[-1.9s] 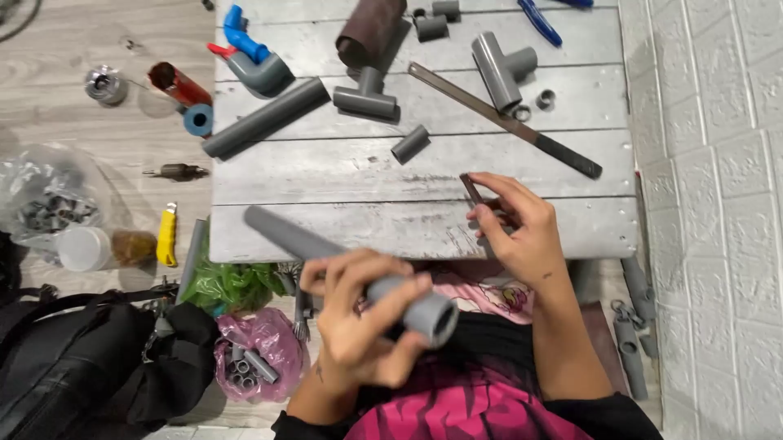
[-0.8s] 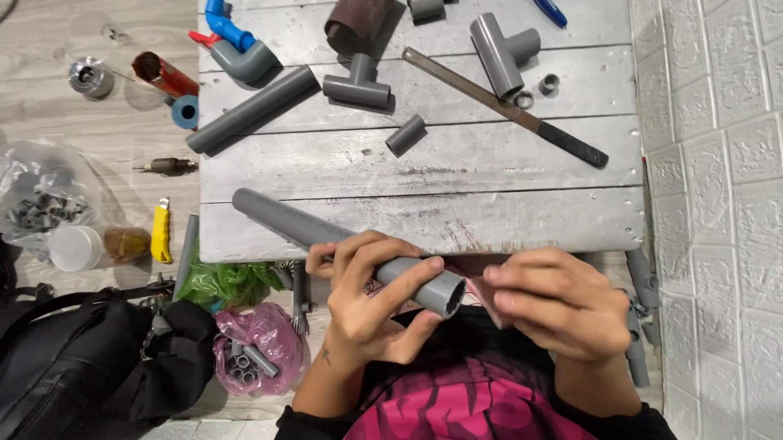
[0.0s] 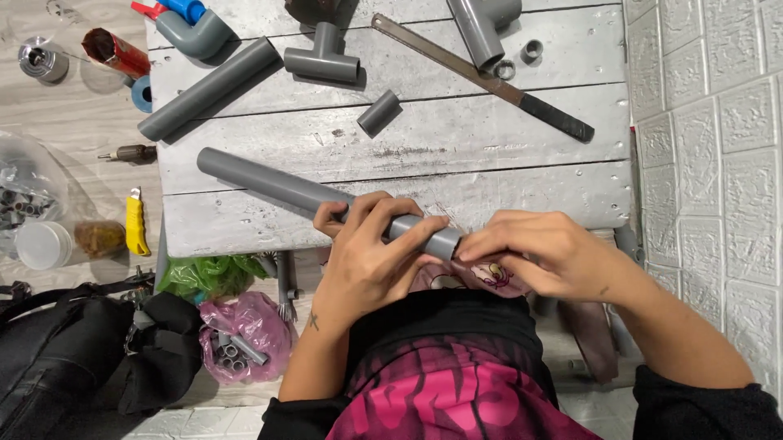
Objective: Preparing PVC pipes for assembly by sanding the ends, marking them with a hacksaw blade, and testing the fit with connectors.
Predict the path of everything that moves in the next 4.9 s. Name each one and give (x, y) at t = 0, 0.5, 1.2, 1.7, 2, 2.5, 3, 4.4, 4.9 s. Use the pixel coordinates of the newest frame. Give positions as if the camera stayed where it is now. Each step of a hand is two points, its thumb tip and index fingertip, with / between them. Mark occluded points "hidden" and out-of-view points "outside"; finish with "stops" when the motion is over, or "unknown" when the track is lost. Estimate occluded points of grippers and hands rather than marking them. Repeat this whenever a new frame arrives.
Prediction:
wide grey PVC pipe: (328, 203) (323, 181) (320, 166) (315, 164) (313, 165) (300, 174) (305, 171) (303, 179) (302, 169)
flat brown sandpaper strip: (477, 254) (483, 222) (484, 192) (480, 188) (477, 189) (466, 188) (541, 176) (504, 158) (453, 141)
left hand: (440, 252)/(444, 220) (446, 219)/(449, 188) (438, 176)/(439, 154) (431, 162)/(432, 126) (437, 183)/(435, 143) (410, 162)/(417, 171) (432, 173)/(419, 157) (422, 175)/(417, 138) (421, 163)/(414, 126)
right hand: (510, 268)/(470, 257) (485, 217)/(465, 214) (484, 183)/(469, 167) (480, 177)/(470, 138) (477, 179)/(473, 151) (474, 178)/(473, 145) (549, 173)/(551, 141) (497, 163)/(544, 141) (461, 169)/(458, 117)

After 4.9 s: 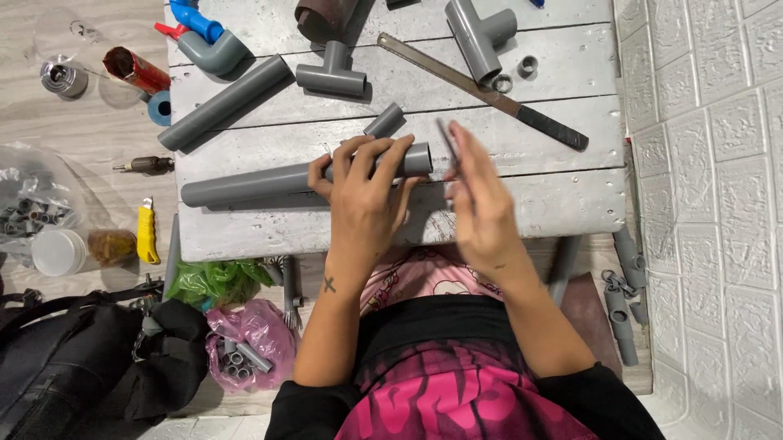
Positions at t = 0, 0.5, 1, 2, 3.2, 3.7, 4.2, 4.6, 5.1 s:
wide grey PVC pipe: (306, 177) (313, 179) (303, 192) (322, 196) (307, 187) (289, 196) (304, 199) (308, 195) (307, 191)
flat brown sandpaper strip: (450, 149) (446, 174) (427, 158) (443, 151) (441, 162) (432, 163) (427, 158) (438, 175) (432, 163)
left hand: (420, 171)/(413, 136) (422, 162)/(418, 125) (419, 171)/(397, 136) (442, 182)/(425, 148) (430, 187)/(414, 147) (406, 162)/(384, 134) (424, 174)/(416, 149) (426, 173)/(413, 151) (427, 180)/(413, 154)
right hand: (458, 176)/(455, 126) (438, 203)/(443, 146) (434, 197)/(425, 139) (442, 188)/(442, 130) (463, 188)/(439, 148) (446, 181)/(433, 149) (433, 177)/(427, 139) (440, 196)/(435, 147) (440, 190)/(432, 147)

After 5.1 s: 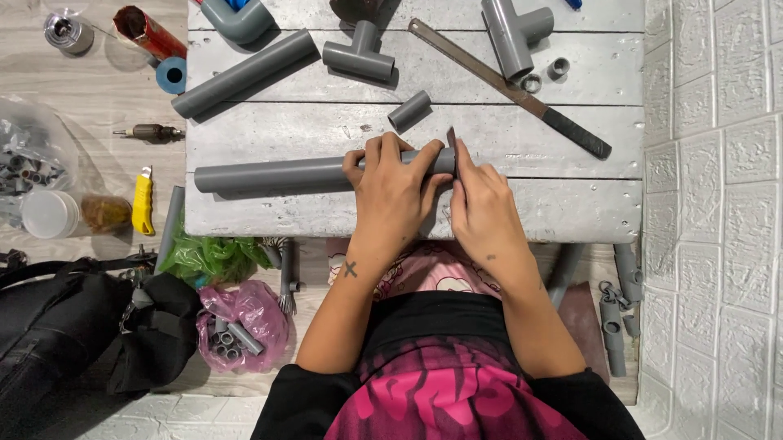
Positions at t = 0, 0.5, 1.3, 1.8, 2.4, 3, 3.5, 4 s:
flat brown sandpaper strip: (454, 156) (453, 153) (457, 172) (457, 171) (482, 149) (463, 163) (469, 173) (476, 148)
right hand: (459, 185)/(456, 141) (457, 182)/(454, 134) (450, 196)/(457, 148) (457, 191)/(453, 151) (468, 173)/(489, 124) (458, 177)/(465, 139) (454, 182)/(470, 144) (490, 155)/(479, 131)

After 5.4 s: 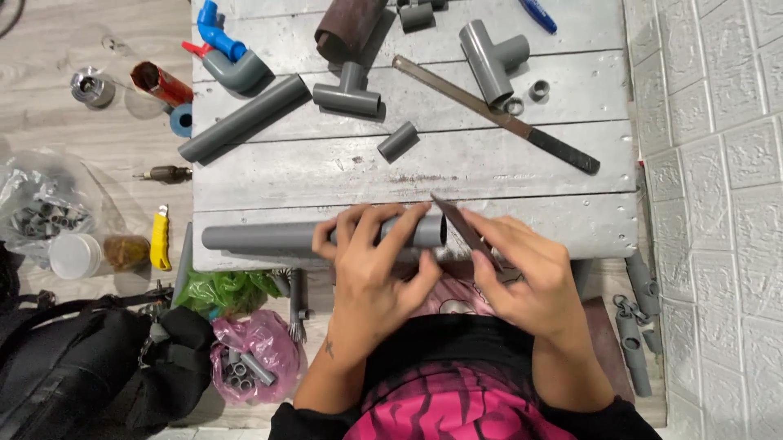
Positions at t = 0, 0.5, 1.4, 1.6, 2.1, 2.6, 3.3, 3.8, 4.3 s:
wide grey PVC pipe: (321, 236) (329, 247) (321, 224) (321, 217) (326, 201) (324, 204) (320, 200) (307, 249) (384, 279)
flat brown sandpaper strip: (462, 227) (468, 257) (483, 266) (466, 247) (449, 177) (454, 187) (454, 172) (490, 174) (471, 172)
left hand: (431, 251)/(434, 202) (433, 283)/(437, 229) (427, 251)/(409, 206) (427, 234)/(414, 197) (430, 202)/(427, 171) (433, 189)/(430, 163) (436, 194)/(427, 167) (419, 253)/(404, 209) (408, 256)/(339, 213)
right hand: (471, 249)/(459, 213) (493, 287)/(478, 252) (487, 275)/(482, 281) (482, 252)/(462, 250) (462, 196)/(448, 156) (452, 207)/(449, 167) (464, 193)/(456, 153) (494, 183)/(484, 155) (474, 196)/(469, 162)

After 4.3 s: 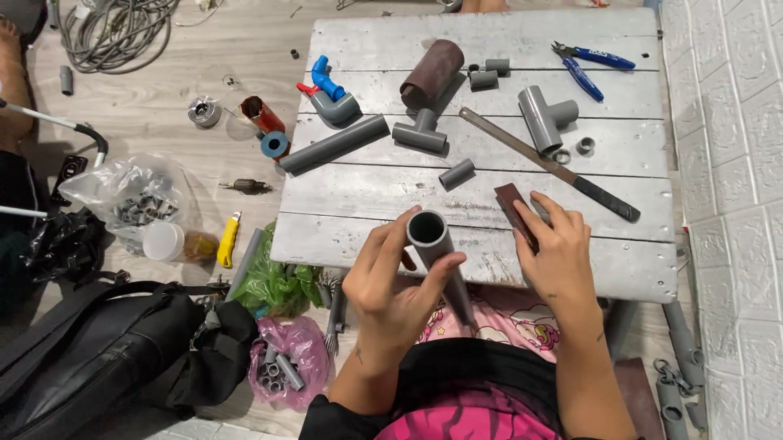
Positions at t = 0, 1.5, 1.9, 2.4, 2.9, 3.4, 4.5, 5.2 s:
wide grey PVC pipe: (443, 269) (448, 286) (449, 286) (509, 283) (604, 294) (691, 345) (706, 334) (706, 334)
flat brown sandpaper strip: (516, 214) (512, 215) (513, 218) (612, 196) (600, 199) stops
left hand: (465, 254)/(417, 211) (471, 230)/(440, 200) (469, 227)/(439, 197) (503, 315)/(508, 262) (544, 312)/(564, 293) (418, 257)/(455, 234) (461, 342)/(469, 340) (453, 324)/(455, 317)
right hand: (518, 234)/(515, 204) (508, 230)/(507, 203) (508, 232)/(508, 204) (609, 231)/(609, 197) (571, 335)/(578, 321) (690, 383)/(718, 381) (720, 333)/(727, 342) (592, 300)/(602, 292)

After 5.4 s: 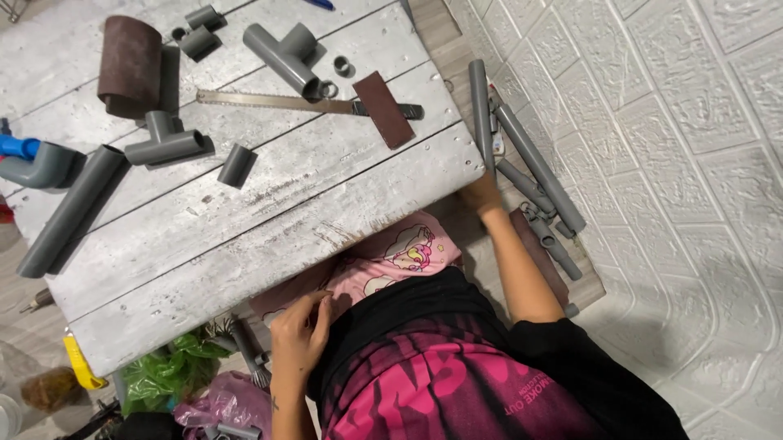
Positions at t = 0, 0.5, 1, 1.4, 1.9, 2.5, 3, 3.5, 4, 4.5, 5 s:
long thin grey pipe with flared end: hidden (474, 87) (490, 71) (461, 124) (379, 130) (419, 113) (425, 89) outside (297, 209) (236, 242) (306, 169)
shorter thin grey pipe with joint: hidden hidden hidden (202, 9) outside (10, 325) (121, 351) (193, 364) (185, 286) (161, 307) (149, 322)
left hand: (327, 301)/(327, 293) (334, 293)/(332, 288) (306, 292)/(295, 300) (313, 319)/(314, 302) (1, 188)/outside (112, 230)/(92, 290) (185, 325)/(176, 349) (224, 347)/(193, 381) (147, 262)/(172, 297) (161, 271)/(185, 327) (91, 302)/(119, 339)
right hand: (467, 174)/(471, 170) (486, 184)/(486, 187) (496, 178)/(501, 184) (546, 165)/(554, 172) (511, 104)/(529, 101) (425, 44)/(485, 85) outside (470, 74)/(451, 63) (327, 284)/(313, 280) (322, 309)/(342, 313) (370, 288)/(363, 278)

